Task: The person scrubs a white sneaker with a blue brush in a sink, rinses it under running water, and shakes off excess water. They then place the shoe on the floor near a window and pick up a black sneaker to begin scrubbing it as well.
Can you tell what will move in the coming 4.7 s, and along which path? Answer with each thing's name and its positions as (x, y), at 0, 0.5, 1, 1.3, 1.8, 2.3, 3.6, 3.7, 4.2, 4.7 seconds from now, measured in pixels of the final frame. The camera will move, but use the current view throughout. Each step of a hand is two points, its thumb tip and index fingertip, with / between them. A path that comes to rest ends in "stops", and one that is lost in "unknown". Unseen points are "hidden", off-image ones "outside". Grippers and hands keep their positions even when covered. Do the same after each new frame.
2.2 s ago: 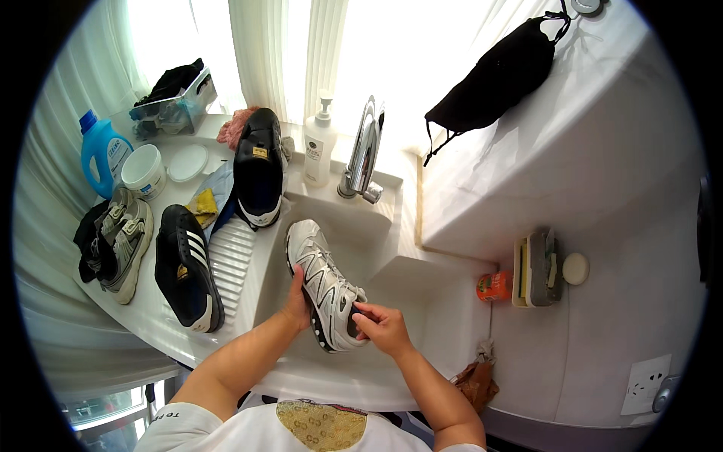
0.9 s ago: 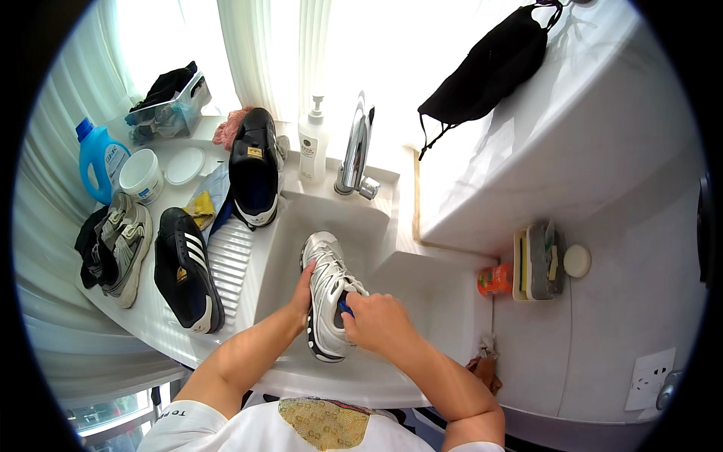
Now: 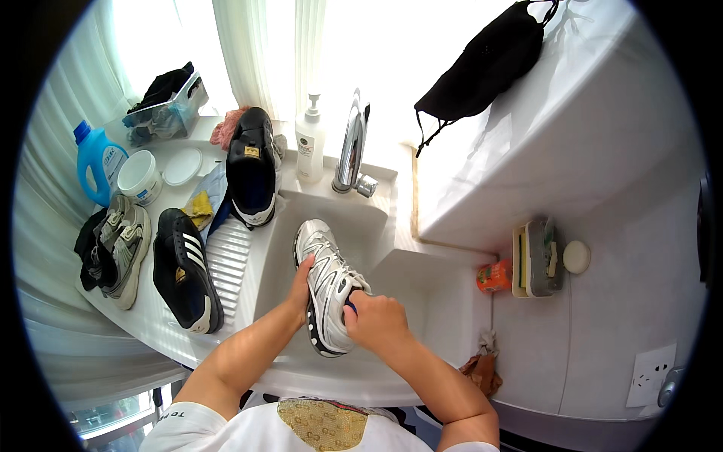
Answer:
white sneaker: (327, 287) (329, 293) (335, 304) (333, 302) (339, 253) (317, 253) (327, 275) (327, 275) (328, 270) (329, 284)
blue scrub brush: (350, 305) (359, 305) (365, 302) (362, 305) (366, 320) (349, 321) (361, 301) (362, 302) stops
left hand: (314, 256)/(342, 266) (315, 259)/(340, 269) (325, 269)/(345, 276) (322, 267)/(342, 274) (332, 283)/(324, 217) (317, 278)/(307, 220) (324, 280)/(322, 261) (323, 276)/(321, 260) (327, 272)/(321, 255) (329, 285)/(319, 261)
right hand: (353, 305)/(360, 305) (361, 317)/(369, 313) (360, 310)/(366, 304) (358, 311)/(364, 307) (396, 337)/(398, 326) (361, 337)/(353, 324) (373, 315)/(365, 304) stops

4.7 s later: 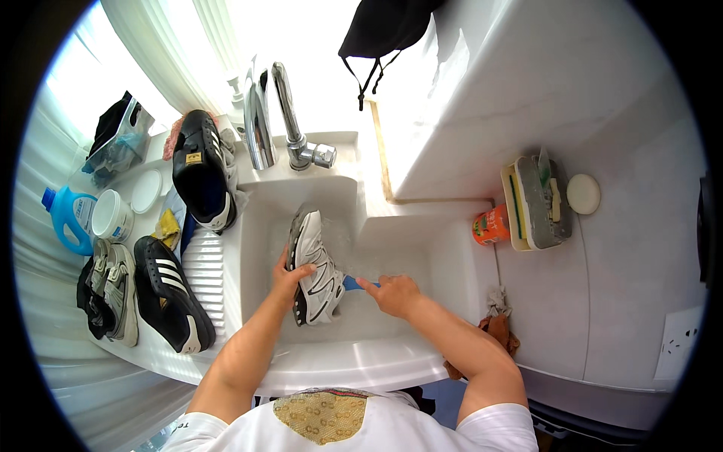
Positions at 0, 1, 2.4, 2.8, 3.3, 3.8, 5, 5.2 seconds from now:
white sneaker: (315, 267) (313, 264) (307, 251) (308, 292) (314, 291) (304, 305) (305, 308) (303, 310)
blue scrub brush: (356, 284) (344, 310) (361, 290) (355, 293) (368, 288) (378, 286) (360, 279) (387, 284)
left hand: (314, 269)/(302, 244) (310, 273)/(307, 249) (305, 268)/(300, 239) (278, 257)/(290, 270) (307, 300)/(298, 270) (296, 305)/(291, 281) (296, 305)/(299, 276) (297, 306)/(298, 278)
right hand: (374, 293)/(364, 281) (360, 315)/(352, 307) (366, 290)/(355, 289) (367, 302)/(358, 289) (388, 307)/(386, 294) (406, 300)/(398, 286) (390, 283)/(367, 274) (425, 293)/(407, 282)

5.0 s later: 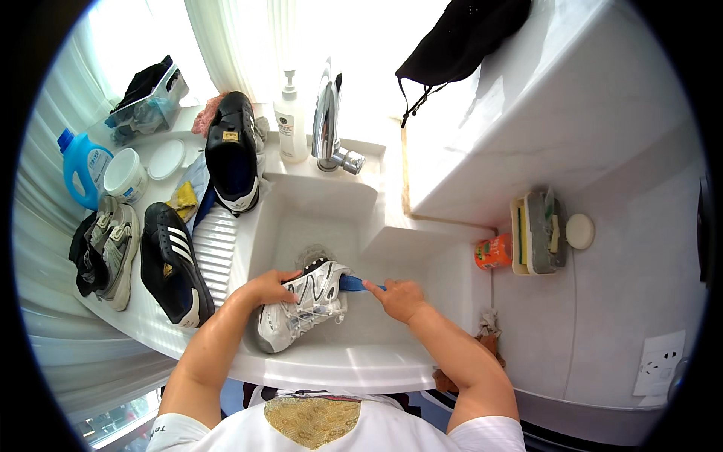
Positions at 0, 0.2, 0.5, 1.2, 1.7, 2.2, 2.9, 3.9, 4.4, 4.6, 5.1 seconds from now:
white sneaker: (303, 305) (301, 307) (304, 302) (306, 311) (310, 304) (311, 304) (315, 302) (311, 303) (313, 303) (311, 304) (325, 278)
blue scrub brush: (359, 285) (385, 294) (384, 292) (343, 258) (359, 296) (362, 300) (360, 313) (359, 313) (356, 306) (360, 282) (367, 320)
left hand: (296, 300)/(301, 273) (296, 301)/(301, 275) (298, 291)/(301, 276) (299, 302)/(302, 288) (301, 297)/(300, 276) (305, 300)/(301, 276) (309, 298)/(304, 272) (303, 298)/(298, 275) (307, 298)/(302, 273) (302, 298)/(297, 275) (300, 241)/(311, 247)
right hand: (388, 293)/(367, 281) (420, 306)/(404, 294) (400, 311)/(397, 300) (358, 277)/(358, 264) (379, 316)/(373, 310) (377, 314)/(375, 303) (378, 329)/(376, 318) (376, 331)/(374, 317) (379, 325)/(370, 306) (387, 306)/(374, 286) (374, 320)/(365, 321)

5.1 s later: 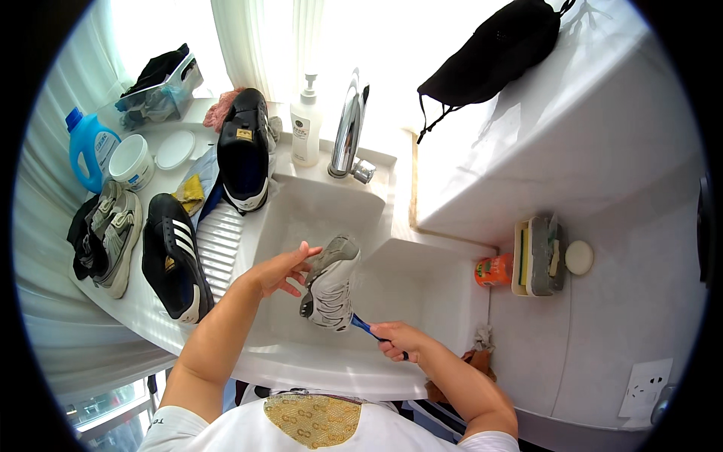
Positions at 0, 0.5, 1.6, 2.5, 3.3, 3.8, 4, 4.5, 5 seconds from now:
white sneaker: (330, 284) (332, 257) (321, 276) stops
blue scrub brush: (366, 328) (361, 316) (353, 314) (359, 297) (347, 315) (365, 300) (359, 313) (363, 303) (353, 324)
left hand: (309, 245)/(317, 251) (337, 268)/(315, 257) (321, 275)/(303, 278) (323, 275)/(307, 275) (318, 272)/(308, 276) (328, 277)/(308, 278) stops
right hand: (374, 328)/(363, 328) (376, 332)/(370, 318) (366, 332)/(361, 315) (383, 307)/(370, 295) (373, 328)/(363, 313) (381, 318)/(374, 302) (378, 328)/(371, 313) (381, 323)/(374, 307) (373, 336)/(365, 325)

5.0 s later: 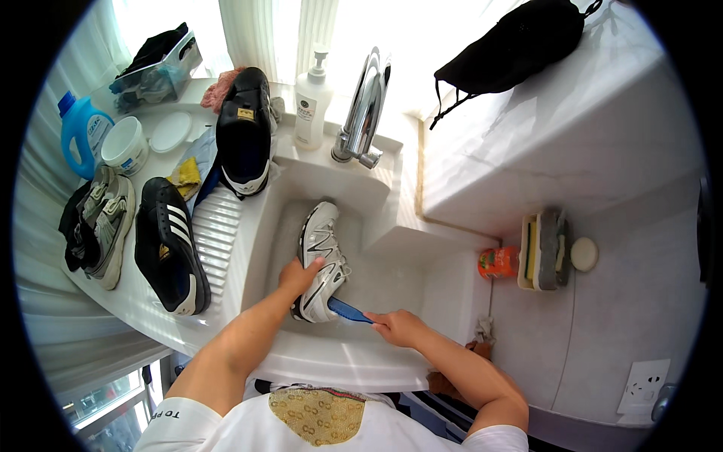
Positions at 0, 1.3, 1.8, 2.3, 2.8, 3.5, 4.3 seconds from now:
blue scrub brush: (352, 313) (341, 291) (343, 302) (346, 315) (372, 316) (364, 304) (376, 290)
left hand: (323, 263)/(303, 264) (319, 251)/(301, 261) (319, 254)/(299, 265) (319, 254)/(297, 263) (331, 262)/(309, 255) (327, 293)/(311, 245) (323, 289)/(308, 239)
right hand: (373, 326)/(365, 315) (339, 300)/(343, 293) (340, 287)/(345, 287) (356, 328)/(362, 326) (408, 337)/(406, 336) (384, 324)/(383, 309) (388, 308)/(388, 302)

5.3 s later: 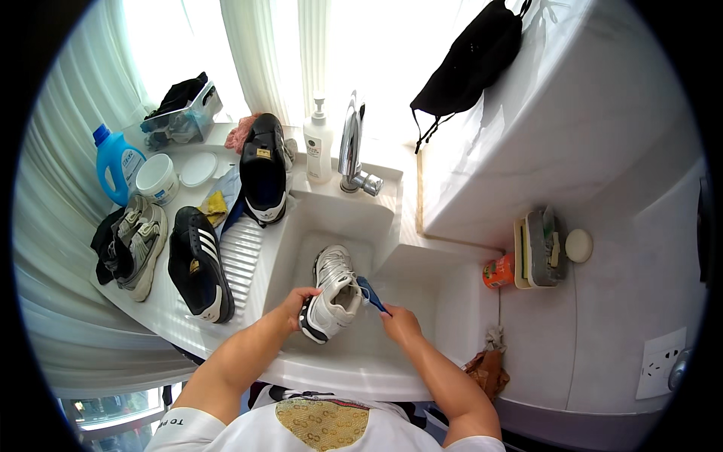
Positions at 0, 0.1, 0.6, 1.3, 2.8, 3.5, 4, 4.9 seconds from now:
white sneaker: (332, 293) (328, 289) (333, 290) (330, 274) (328, 283) (336, 248) (349, 266) (327, 271)
blue scrub brush: (374, 297) (380, 282) (373, 288) (351, 281) (366, 291) (397, 247) (382, 158) (347, 268)
left hand: (319, 288)/(334, 294) (315, 286)/(339, 292) (318, 294)/(328, 297) (321, 300)/(316, 287) (322, 283)/(325, 288) (302, 237)/(336, 241) (322, 257)/(345, 260) (323, 273)/(331, 274)
right hand: (384, 312)/(385, 302) (390, 309)/(391, 298) (381, 311)/(384, 299) (338, 308)/(347, 303) (383, 319)/(387, 314) (393, 278)/(395, 275) (372, 176)/(384, 183) (363, 307)/(359, 289)

